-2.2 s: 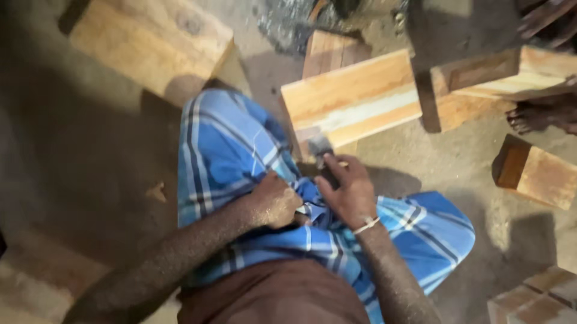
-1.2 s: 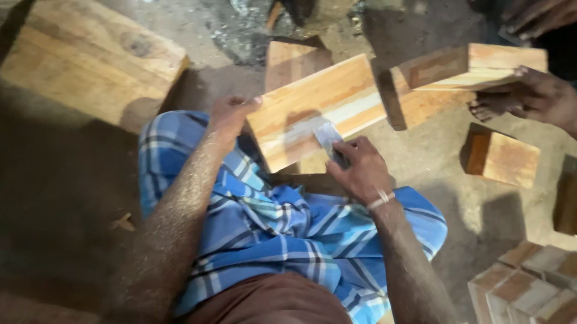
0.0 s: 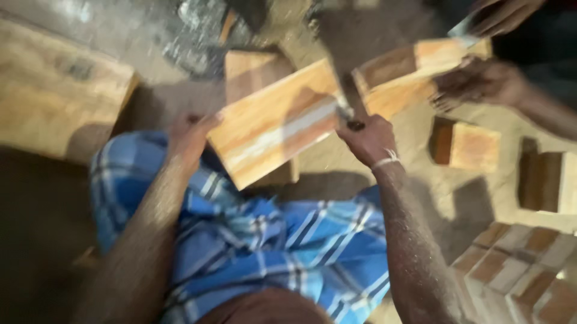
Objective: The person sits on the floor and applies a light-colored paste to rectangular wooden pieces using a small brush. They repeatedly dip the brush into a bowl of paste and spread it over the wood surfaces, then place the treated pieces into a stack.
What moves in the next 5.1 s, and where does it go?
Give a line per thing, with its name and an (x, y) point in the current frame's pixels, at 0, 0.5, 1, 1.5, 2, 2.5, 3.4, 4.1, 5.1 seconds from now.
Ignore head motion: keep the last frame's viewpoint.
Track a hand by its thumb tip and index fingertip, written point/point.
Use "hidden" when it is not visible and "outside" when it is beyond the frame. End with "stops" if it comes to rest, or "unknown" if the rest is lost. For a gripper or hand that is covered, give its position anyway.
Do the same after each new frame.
metal putty scraper with dark handle: (346, 112) (323, 156) outside (347, 7) (306, 53) (310, 136) (325, 220) (345, 170) (304, 125)
left hand: (219, 118)/(210, 119) (218, 137)/(223, 127) (298, 206)/(279, 155) (303, 166)/(283, 124) (288, 145)/(271, 120) (276, 144)/(265, 122) (284, 138)/(254, 113) (274, 137)/(300, 130) (242, 159)/(256, 130)
right hand: (337, 132)/(343, 134) (312, 160)/(313, 144) outside (368, 27)/(359, 13) (307, 84)/(305, 62) (334, 166)/(313, 138) (339, 253)/(327, 233) (344, 195)/(353, 167) (332, 158)/(313, 138)

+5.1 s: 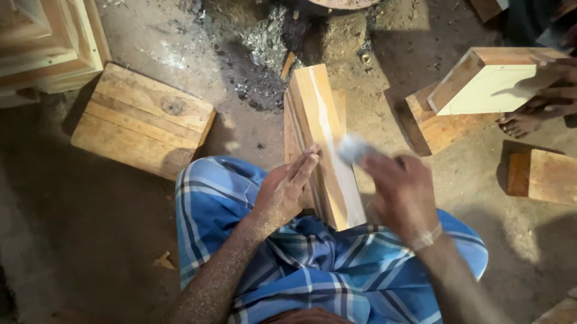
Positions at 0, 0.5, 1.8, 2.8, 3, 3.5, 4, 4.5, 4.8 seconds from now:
rectangular wooden box: (323, 148) (324, 145) (343, 133) (375, 164) (379, 169) (381, 171) (327, 177) (373, 194) (382, 202)
metal putty scraper with dark handle: (356, 151) (384, 195) outside (425, 140) (404, 140) (425, 148) (434, 252) (448, 214) (416, 182)
left hand: (297, 181)/(311, 155) (302, 184)/(312, 148) (362, 178)/(344, 137) (370, 239)/(374, 177) (373, 240)/(378, 174) (345, 223)/(373, 175) (318, 168)/(272, 114) (392, 224)/(420, 217) (363, 252)/(397, 232)
right hand: (384, 183)/(365, 163) (394, 230)/(384, 214) outside (427, 163)/(432, 126) (418, 174)/(420, 148) (467, 201)/(435, 165) (436, 292)/(443, 269) (447, 249)/(453, 219) (421, 216)/(426, 187)

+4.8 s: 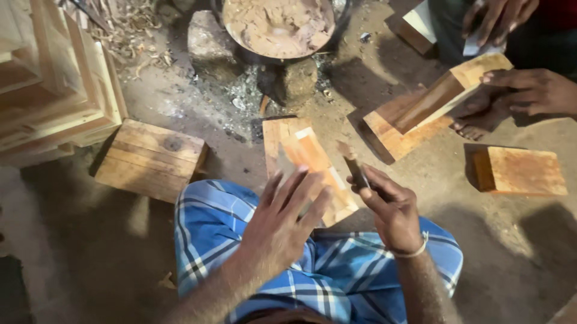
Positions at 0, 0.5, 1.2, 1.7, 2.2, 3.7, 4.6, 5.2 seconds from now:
rectangular wooden box: (316, 176) (314, 181) (313, 180) (309, 173) (313, 178) (288, 160) stops
metal putty scraper with dark handle: (352, 167) (311, 124) (353, 182) (352, 184) (353, 235) (318, 58) (288, 96) (313, 102)
left hand: (310, 219)/(329, 195) (307, 228)/(312, 198) (321, 232)/(310, 193) (320, 226)/(309, 195) (324, 230)/(306, 195) (301, 149)/(273, 128) (279, 141)/(267, 129) (279, 142)/(267, 129)
right hand: (362, 193)/(361, 169) (344, 151)/(324, 135) (370, 216)/(362, 195) (395, 225)/(362, 196) (364, 280)/(360, 249) (332, 65)/(329, 62) (306, 110)/(297, 102) (317, 102)/(313, 93)

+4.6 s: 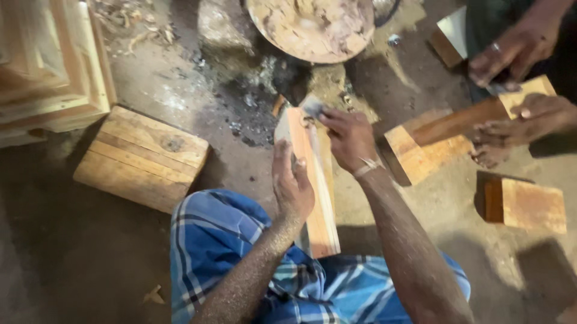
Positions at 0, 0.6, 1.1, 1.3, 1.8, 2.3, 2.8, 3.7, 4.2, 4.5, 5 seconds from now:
rectangular wooden box: (311, 182) (311, 183) (309, 182) (310, 184) (310, 181) (310, 182) (308, 181) (309, 177) (323, 168) (308, 188) (312, 190)
metal putty scraper with dark handle: (316, 108) (342, 119) (322, 99) (323, 97) (351, 145) (316, 112) (338, 180) (351, 263) (418, 260) (390, 212) (322, 127)
left hand: (301, 161)/(287, 144) (300, 162)/(287, 144) (302, 161)/(288, 147) (302, 161)/(289, 147) (298, 161)/(287, 146) (297, 158)/(286, 145) (296, 158)/(287, 144) (295, 153)/(285, 141) (317, 188)/(331, 154) (313, 195)/(335, 192) (281, 208)/(291, 176)
right hand: (333, 127)/(324, 117) (347, 120)/(343, 108) (328, 93)/(326, 92) (328, 92)/(322, 92) (358, 155)/(355, 136) (328, 137)/(322, 121) (355, 202)/(344, 187) (366, 286)/(357, 273) (407, 284)/(419, 262) (389, 232)/(394, 211) (340, 149)/(331, 136)

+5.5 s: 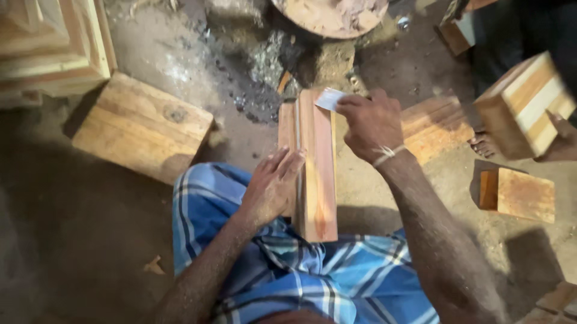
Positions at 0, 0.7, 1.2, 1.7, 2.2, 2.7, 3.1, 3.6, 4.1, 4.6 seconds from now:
rectangular wooden box: (316, 167) (317, 164) (313, 161) (318, 165) (345, 169) (351, 163) (353, 168) (327, 166) (346, 172) (346, 169)
metal putty scraper with dark handle: (332, 100) (347, 177) (358, 243) (352, 24) (375, 56) (365, 137) (365, 96) (393, 238) (429, 224) (361, 136)
left hand: (287, 188)/(301, 154) (291, 177)/(304, 151) (295, 150)/(297, 126) (338, 131)/(313, 82) (365, 218)/(368, 224) (351, 233)/(334, 150) (347, 229)/(325, 152) (317, 199)/(300, 139) (344, 194)/(386, 175) (321, 210)/(340, 179)
right hand: (354, 121)/(340, 113) (357, 207)/(352, 195) (372, 268)/(366, 254) (362, 34)/(356, 30) (393, 62)/(386, 55) (376, 165)/(379, 140) (390, 132)/(376, 114) (411, 276)/(408, 254) (427, 252)/(431, 227) (382, 170)/(381, 146)

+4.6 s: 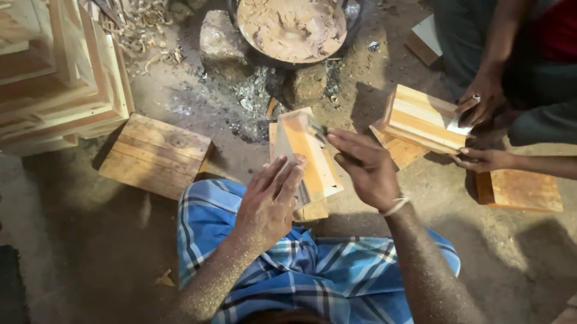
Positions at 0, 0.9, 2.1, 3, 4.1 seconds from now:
rectangular wooden box: (307, 157) (308, 154) (305, 152) (309, 198) outside
metal putty scraper with dark handle: (320, 131) (357, 166) (344, 194) (401, 216) outside
left hand: (292, 197)/(300, 165) (300, 204)/(300, 158) (312, 204)/(298, 161) (275, 196)/(278, 178) outside
right hand: (343, 158)/(337, 137) (373, 200)/(365, 182) (386, 229)/(355, 201) (383, 231)/(380, 214) outside

